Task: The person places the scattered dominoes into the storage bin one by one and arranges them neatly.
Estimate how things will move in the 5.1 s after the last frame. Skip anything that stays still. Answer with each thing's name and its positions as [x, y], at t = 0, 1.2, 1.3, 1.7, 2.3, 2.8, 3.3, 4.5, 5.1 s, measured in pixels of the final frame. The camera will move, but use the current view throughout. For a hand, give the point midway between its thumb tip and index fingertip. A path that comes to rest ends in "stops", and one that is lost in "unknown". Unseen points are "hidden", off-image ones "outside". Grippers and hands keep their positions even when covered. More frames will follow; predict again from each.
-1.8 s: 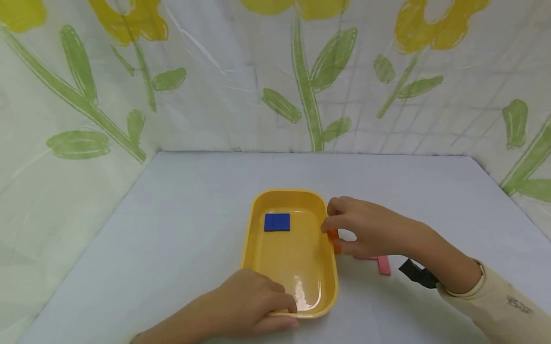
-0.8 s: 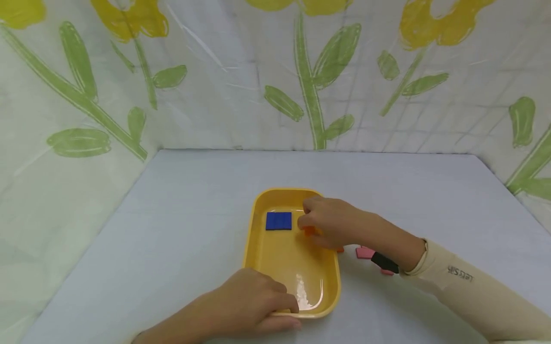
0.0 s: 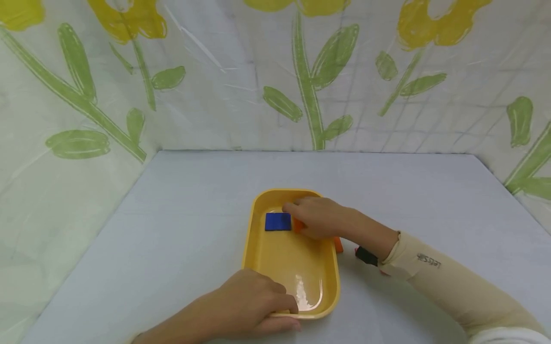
orange domino: [338, 246] [338, 246] [338, 246] [338, 246] [338, 245] [339, 244] [342, 239] [326, 217] [315, 224]
right hand: [292, 223] [304, 212] [312, 212] [340, 227] [332, 251] [329, 248] [338, 246] [324, 223] [309, 229]

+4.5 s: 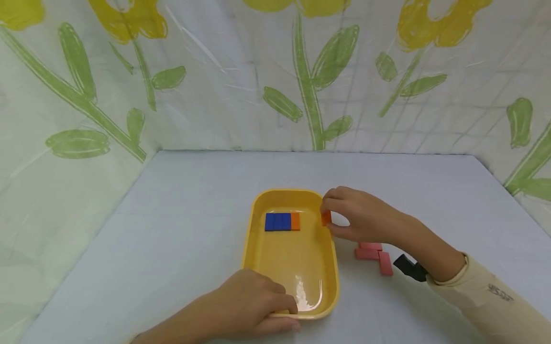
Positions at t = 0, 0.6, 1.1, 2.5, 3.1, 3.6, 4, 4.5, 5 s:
orange domino: [326, 218] [314, 224] [310, 223] [303, 225] stops
right hand: [323, 224] [309, 230] [306, 229] [300, 225] [297, 224] [293, 225] [290, 224] [319, 213] [358, 246]

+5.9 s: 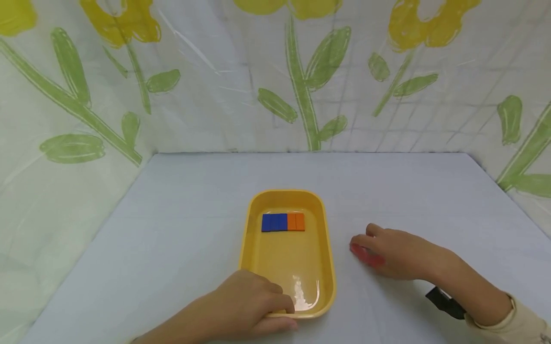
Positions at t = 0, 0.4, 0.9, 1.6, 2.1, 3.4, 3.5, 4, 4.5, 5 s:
pink domino: [358, 248] [363, 246] [364, 242] [365, 247] [364, 249] [329, 236] [324, 238] [302, 254] [292, 257] [282, 259]
right hand: [358, 260] [363, 257] [363, 257] [360, 253] [360, 256] [324, 243] [320, 244] [299, 257] [277, 269] [281, 286]

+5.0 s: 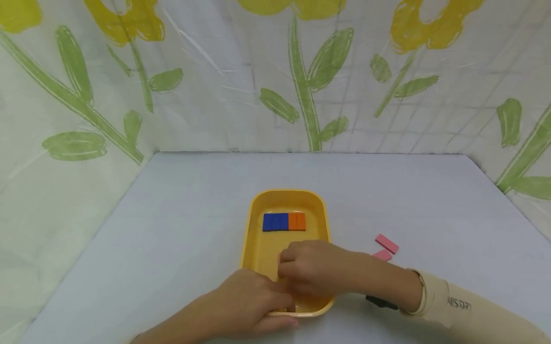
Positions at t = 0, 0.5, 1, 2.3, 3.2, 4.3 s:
pink domino: [283, 257] [272, 259] [266, 246] [265, 239] stops
right hand: [282, 284] [278, 291] [274, 279] [277, 268] [345, 233] [369, 260]

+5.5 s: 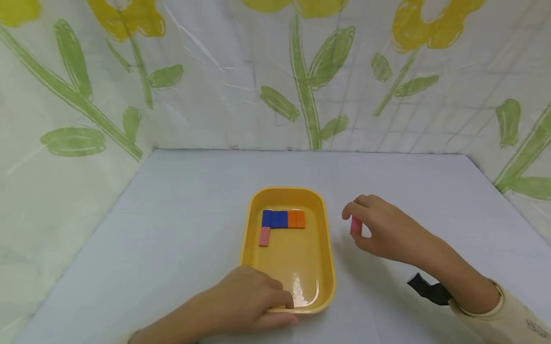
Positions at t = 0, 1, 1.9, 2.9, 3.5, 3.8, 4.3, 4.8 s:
pink domino: [356, 226] [300, 243] hidden [273, 238] stops
right hand: [347, 229] [292, 246] [273, 266] [279, 274] [279, 271] [282, 266] [328, 230] [372, 245]

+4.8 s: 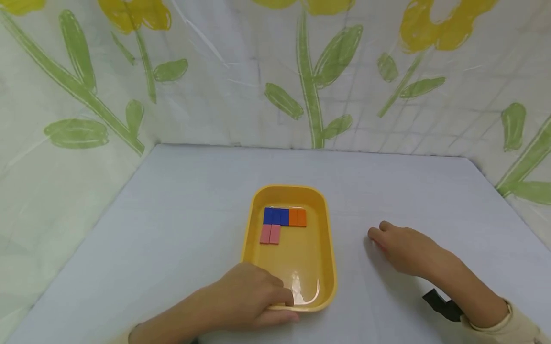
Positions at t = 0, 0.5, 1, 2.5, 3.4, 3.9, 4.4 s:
pink domino: [379, 246] [376, 248] [374, 247] [327, 229] [297, 244] [289, 245] [288, 238]
right hand: [373, 246] [369, 252] [371, 253] [321, 235] [290, 248] [282, 247] [288, 261]

